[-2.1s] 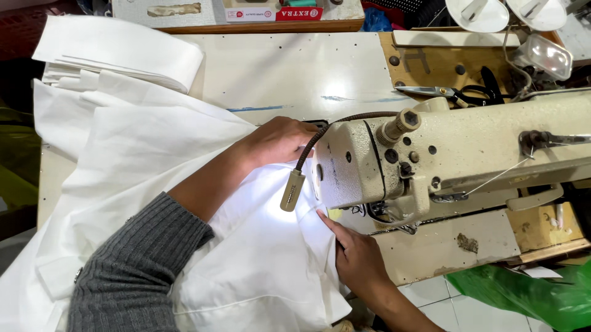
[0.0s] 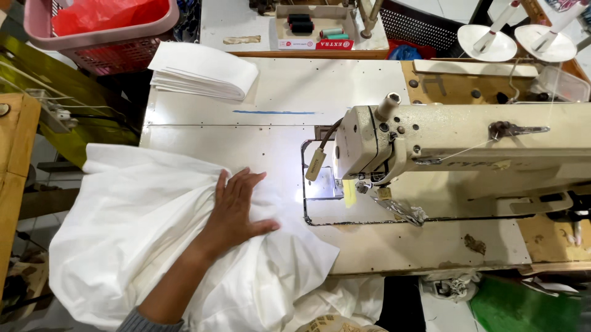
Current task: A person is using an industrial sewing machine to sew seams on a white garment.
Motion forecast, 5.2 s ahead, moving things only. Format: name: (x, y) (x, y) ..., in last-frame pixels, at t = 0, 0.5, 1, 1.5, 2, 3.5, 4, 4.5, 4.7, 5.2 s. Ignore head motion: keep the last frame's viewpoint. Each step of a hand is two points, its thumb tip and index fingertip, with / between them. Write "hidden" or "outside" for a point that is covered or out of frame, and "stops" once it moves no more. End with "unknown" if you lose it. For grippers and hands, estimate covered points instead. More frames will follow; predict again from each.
white garment: (185, 240) (184, 260) (196, 269) (197, 269) (188, 261) (187, 272) (270, 286) (303, 286) (299, 292) (294, 307)
metal thread snips: (403, 210) (403, 210) (403, 210) (347, 234) (275, 216) (392, 208) (400, 223) stops
left hand: (280, 229)/(265, 175) (278, 253)/(260, 197) (259, 224)/(256, 217) (252, 220)/(283, 212) (250, 221)/(282, 207) (249, 225)/(270, 198) (206, 224)/(195, 180) (224, 240)/(204, 221) (222, 250)/(210, 248) (228, 292)/(240, 256)

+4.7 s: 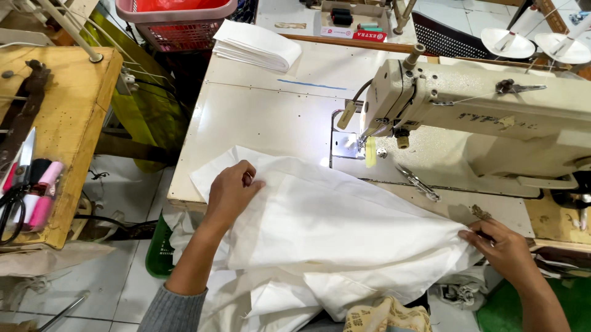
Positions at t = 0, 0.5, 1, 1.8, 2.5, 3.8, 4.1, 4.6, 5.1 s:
white garment: (319, 235) (316, 235) (297, 239) (288, 251) (286, 249) (298, 237) (283, 243) (317, 218) (314, 223)
left hand: (259, 184)/(250, 180) (266, 207)/(279, 178) (238, 198)/(265, 185) (263, 189)/(275, 183) (267, 192)/(261, 188) (248, 187)/(242, 187) (268, 183)/(262, 178) (348, 146)/(352, 136) (344, 157)/(345, 162)
right hand: (464, 236)/(466, 235) (395, 221)/(391, 207) (293, 248)/(285, 248) (289, 198)/(287, 199) (289, 194)/(295, 193) (321, 193)/(318, 185) (283, 273)/(284, 268) (347, 193)/(351, 194) (343, 192)/(349, 198)

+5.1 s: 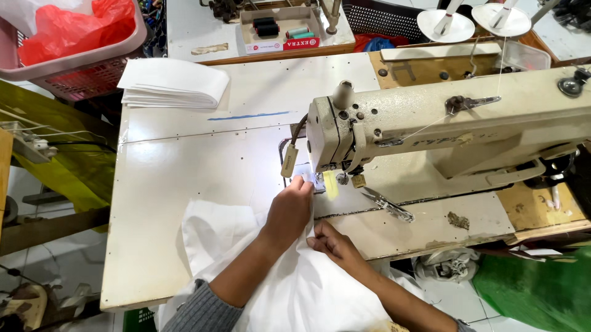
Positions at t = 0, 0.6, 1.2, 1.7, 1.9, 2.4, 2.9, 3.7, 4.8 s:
white garment: (286, 277) (294, 274) (296, 279) (278, 264) (273, 260) (272, 255) (273, 253) (274, 263) (275, 281)
left hand: (302, 192)/(306, 197) (316, 190)/(314, 194) (319, 211)/(322, 200) (324, 213)/(324, 187) (322, 209)/(323, 182) (323, 210)/(321, 188) (321, 205)/(321, 186) (318, 219)/(321, 207) (313, 260)/(330, 259)
right hand: (309, 240)/(318, 244) (336, 257)/(334, 256) (342, 252)/(332, 223) (334, 248)/(322, 218) (332, 243)/(323, 214) (450, 201)/(451, 188) (515, 197)/(505, 174) (339, 285)/(331, 247) (378, 298)/(359, 286)

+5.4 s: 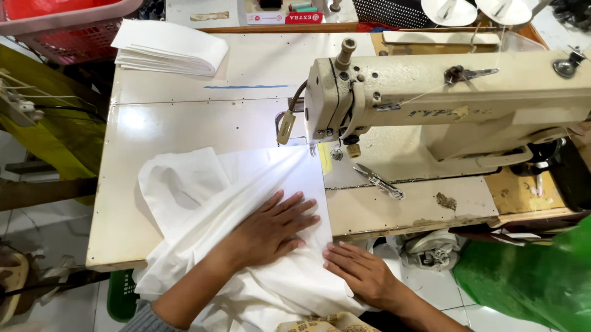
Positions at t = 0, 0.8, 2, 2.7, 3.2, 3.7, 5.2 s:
white garment: (249, 231) (241, 215) (246, 202) (265, 235) (255, 237) (225, 232) (204, 196)
left hand: (302, 242)/(318, 218) (301, 213)/(313, 195) (292, 161)/(293, 141) (176, 272)/(175, 278) (113, 172)/(116, 188) (193, 126)/(191, 107) (311, 209)/(318, 190)
right hand: (345, 272)/(324, 262) (337, 243)/(319, 234) (327, 190)/(317, 177) (377, 273)/(377, 240) (359, 278)/(355, 254) (323, 325)/(324, 320) (331, 298)/(343, 295)

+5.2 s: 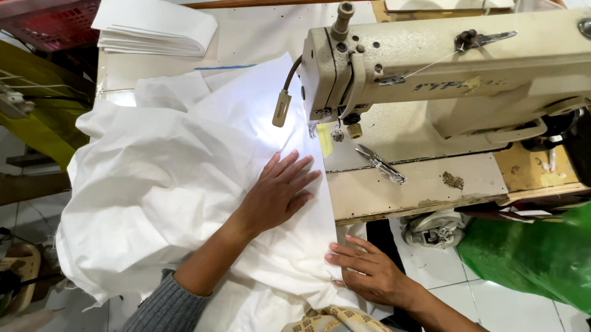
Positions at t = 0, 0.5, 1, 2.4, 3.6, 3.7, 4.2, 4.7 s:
white garment: (199, 184) (196, 169) (194, 151) (219, 198) (203, 171) (201, 169) (192, 163) (195, 160)
left hand: (311, 193)/(317, 173) (305, 158)/(305, 136) (300, 126)/(306, 111) (236, 224)/(229, 204) (316, 210)/(321, 197) (319, 218)/(326, 197) (310, 206)/(321, 187) (303, 177)/(316, 160)
right hand: (333, 282)/(345, 279) (331, 241)/(341, 242) (325, 207)/(325, 206) (328, 148)/(324, 143) (333, 199)/(323, 196) (339, 199)/(329, 194) (338, 192)/(323, 182) (330, 167)/(318, 155)

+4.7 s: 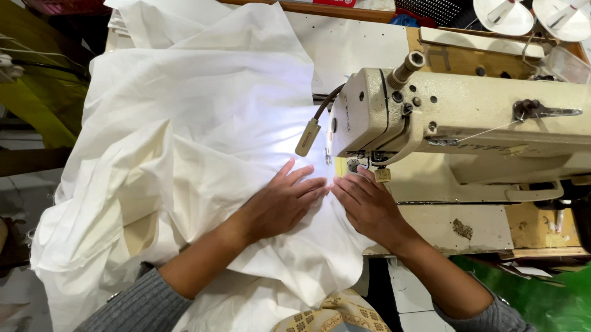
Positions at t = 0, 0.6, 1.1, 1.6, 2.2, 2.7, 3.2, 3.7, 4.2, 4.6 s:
white garment: (199, 171) (195, 169) (195, 164) (201, 160) (207, 162) (204, 165) (198, 171) (201, 169) (201, 168) (199, 163)
left hand: (311, 204)/(328, 188) (322, 195)/(326, 184) (316, 189)/(329, 179) (359, 254)/(334, 222) (333, 236)/(330, 236) (339, 237)/(339, 231) (341, 240)/(347, 234) (344, 241)/(349, 236) (345, 224)/(347, 220) (310, 233)/(335, 198)
right hand: (341, 198)/(330, 184) (340, 205)/(333, 192) (339, 199)/(329, 188) (359, 226)/(359, 217) (356, 232)/(356, 226) (351, 233)/(343, 230) (360, 240)/(357, 239) (361, 247)/(356, 242) (361, 238)/(365, 239) (353, 240)/(349, 240)

